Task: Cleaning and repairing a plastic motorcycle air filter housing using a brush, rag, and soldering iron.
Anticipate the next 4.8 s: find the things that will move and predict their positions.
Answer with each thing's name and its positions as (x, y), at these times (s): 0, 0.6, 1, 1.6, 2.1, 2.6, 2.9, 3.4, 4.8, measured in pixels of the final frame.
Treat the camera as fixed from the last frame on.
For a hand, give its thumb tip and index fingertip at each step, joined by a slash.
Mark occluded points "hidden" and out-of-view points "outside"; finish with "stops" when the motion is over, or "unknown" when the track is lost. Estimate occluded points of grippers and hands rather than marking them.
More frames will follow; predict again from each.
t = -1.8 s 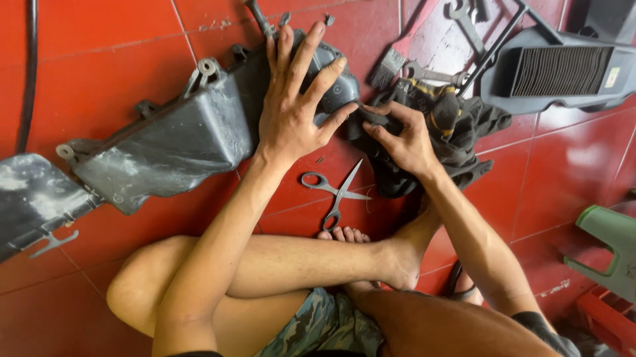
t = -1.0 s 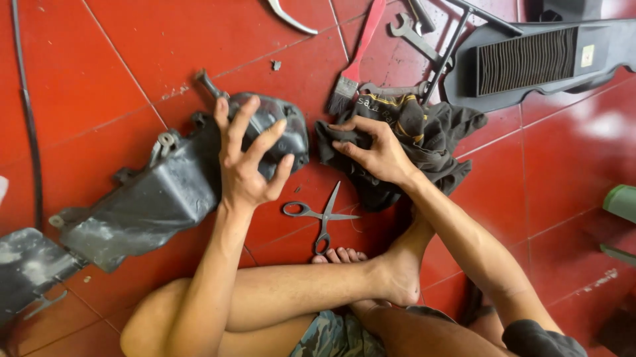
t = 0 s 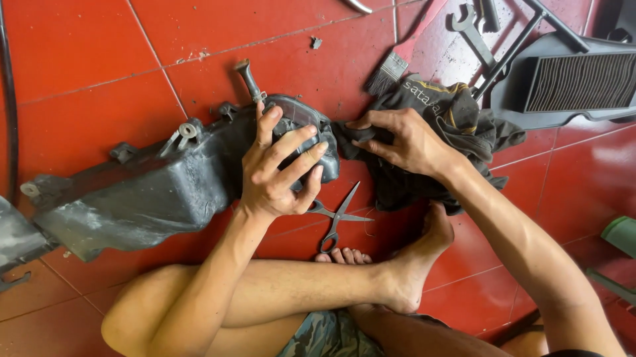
black plastic air filter housing: (169, 194) (170, 188) (169, 186) (171, 185) (167, 189) (167, 188) (165, 183) (167, 185) (139, 178)
dark rag with yellow trim: (432, 139) (433, 154) (434, 150) (436, 138) (436, 137) (433, 131) (432, 129) (438, 139) (443, 155)
red-handled paintbrush: (405, 49) (405, 49) (405, 49) (405, 49) (405, 49) (405, 49) (405, 49) (405, 49) (417, 11)
left hand: (317, 164)/(325, 146) (317, 166)/(326, 148) (318, 168)/(328, 150) (322, 170)/(329, 152) (322, 167)/(330, 149) (322, 169)/(329, 151) (324, 168)/(329, 149) (324, 164)/(329, 145) (311, 147)/(314, 134)
right hand: (366, 147)/(350, 126) (368, 155)/(365, 135) (366, 157)/(357, 135) (376, 150)/(356, 135) (370, 140)/(350, 125) (363, 143)/(348, 125) (374, 135)/(359, 119) (374, 144)/(360, 129) (402, 17)/(442, 8)

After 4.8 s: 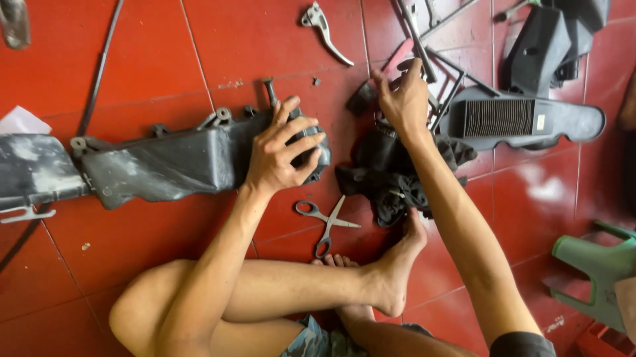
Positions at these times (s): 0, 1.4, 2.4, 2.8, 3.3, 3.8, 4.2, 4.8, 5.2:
black plastic air filter housing: (189, 162) (193, 153) (181, 150) (179, 149) (180, 152) (183, 156) stops
red-handled paintbrush: (386, 71) (365, 114) (357, 146) (348, 147) (341, 166) (328, 186) (325, 183) (309, 188) (310, 185)
left hand: (319, 146)/(321, 137) (317, 149)/(322, 136) (314, 122)/(314, 111) (314, 121)/(314, 110) stops
right hand: (376, 73)/(401, 69) (347, 124)/(354, 121) (347, 157)/(352, 148) (349, 158)/(348, 148) (346, 175)/(337, 163) (341, 197)/(330, 186) (329, 180)/(334, 180) (315, 193)/(318, 187) (317, 176)/(315, 177)

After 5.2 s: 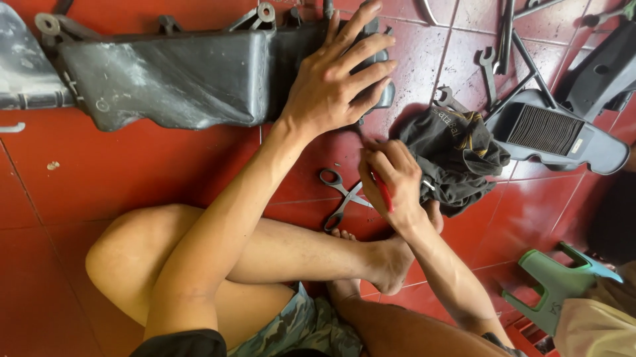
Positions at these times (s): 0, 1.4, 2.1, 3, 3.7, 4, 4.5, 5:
red-handled paintbrush: (373, 165) (423, 126) (408, 135) (417, 86) stops
right hand: (363, 150)/(365, 151) (411, 124)/(419, 131) (405, 134)/(412, 132) (396, 166)/(407, 144) (388, 134)/(398, 127) (375, 132)/(386, 130) (376, 134)/(380, 126) (374, 131)/(380, 127)

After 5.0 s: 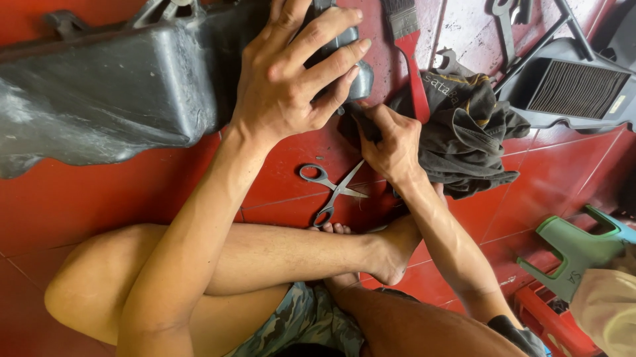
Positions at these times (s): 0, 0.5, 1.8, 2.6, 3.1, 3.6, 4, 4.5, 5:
right hand: (358, 118)/(364, 114) (359, 116)/(364, 113) (359, 117)/(365, 115) (360, 119)/(364, 113) (358, 117)/(361, 109) (360, 118)/(360, 106) (363, 107)/(371, 104) (358, 117)/(370, 119) (360, 105)/(373, 114)

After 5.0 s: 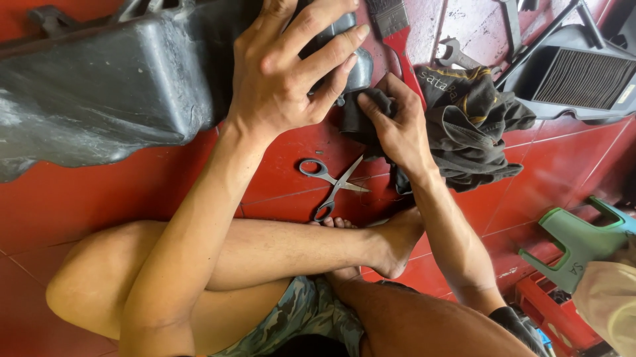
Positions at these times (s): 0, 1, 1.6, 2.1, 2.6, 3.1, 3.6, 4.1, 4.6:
black plastic air filter housing: (111, 91) (116, 91) (116, 95) (136, 97) (153, 98) (144, 101) (132, 92) (129, 93) (125, 89)
dark rag with yellow trim: (458, 127) (461, 126) (476, 130) (551, 146) (575, 156) (566, 155) (555, 152) (551, 153) (539, 162)
left hand: (340, 54)/(363, 26) (342, 53)/(362, 30) (339, 54)/(362, 28) (351, 51)/(363, 30) (343, 52)/(357, 32) (345, 52)/(359, 30) (345, 53)/(357, 34) (348, 52)/(360, 29) (353, 54)/(363, 35)
right hand: (360, 97)/(374, 106) (360, 105)/(373, 110) (357, 104)/(371, 107) (361, 100)/(374, 106) (364, 104)/(374, 104) (363, 108)/(373, 108) (359, 113)/(368, 111) (359, 113)/(369, 111) (353, 135)/(366, 135)

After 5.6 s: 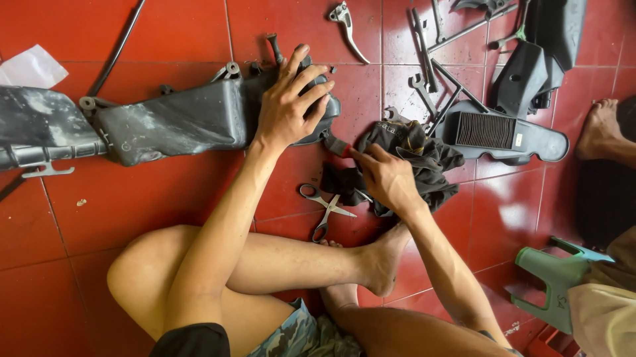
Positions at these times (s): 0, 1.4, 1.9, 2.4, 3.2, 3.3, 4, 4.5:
black plastic air filter housing: (202, 121) (203, 124) (204, 123) (205, 122) (214, 120) (216, 119) (210, 114) (206, 119)
red-handled paintbrush: (356, 155) (360, 139) (361, 139) (355, 138) (350, 147) (356, 148) (348, 154) (364, 139)
right hand: (364, 165)/(353, 149) (376, 153)/(364, 137) (379, 151)/(369, 137) (367, 148)/(353, 133) (362, 158)/(351, 142) (368, 160)/(358, 144) (361, 165)/(352, 149) (377, 152)/(367, 135)

